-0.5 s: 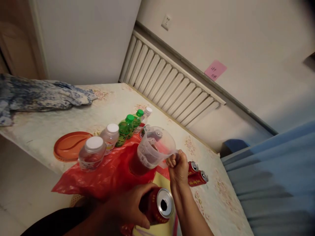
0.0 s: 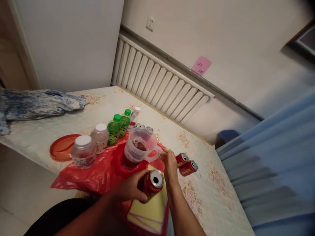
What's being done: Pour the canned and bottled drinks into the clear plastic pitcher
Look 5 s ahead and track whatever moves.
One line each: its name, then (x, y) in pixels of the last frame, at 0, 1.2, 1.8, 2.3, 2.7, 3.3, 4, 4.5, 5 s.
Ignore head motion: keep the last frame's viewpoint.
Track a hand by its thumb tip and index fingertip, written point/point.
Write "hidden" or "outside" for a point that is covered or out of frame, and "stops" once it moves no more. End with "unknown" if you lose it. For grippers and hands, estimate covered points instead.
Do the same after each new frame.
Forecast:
red can with gold lettering: (152, 183) (208, 207) (205, 181) (201, 177) (200, 177) stops
left hand: (146, 203)/(155, 175) (165, 189)/(163, 182) (157, 186)/(157, 181) (157, 186)/(157, 181) (157, 186)/(157, 181) (157, 186)/(158, 181) (154, 187)/(158, 183) (151, 190)/(157, 185) (151, 190)/(156, 187)
right hand: (171, 155)/(166, 153) (205, 209)/(207, 196) (202, 180)/(206, 175) (196, 182)/(201, 176) (195, 181)/(199, 176) (195, 181)/(199, 176) (192, 188)/(189, 185) (152, 141)/(156, 134) unknown

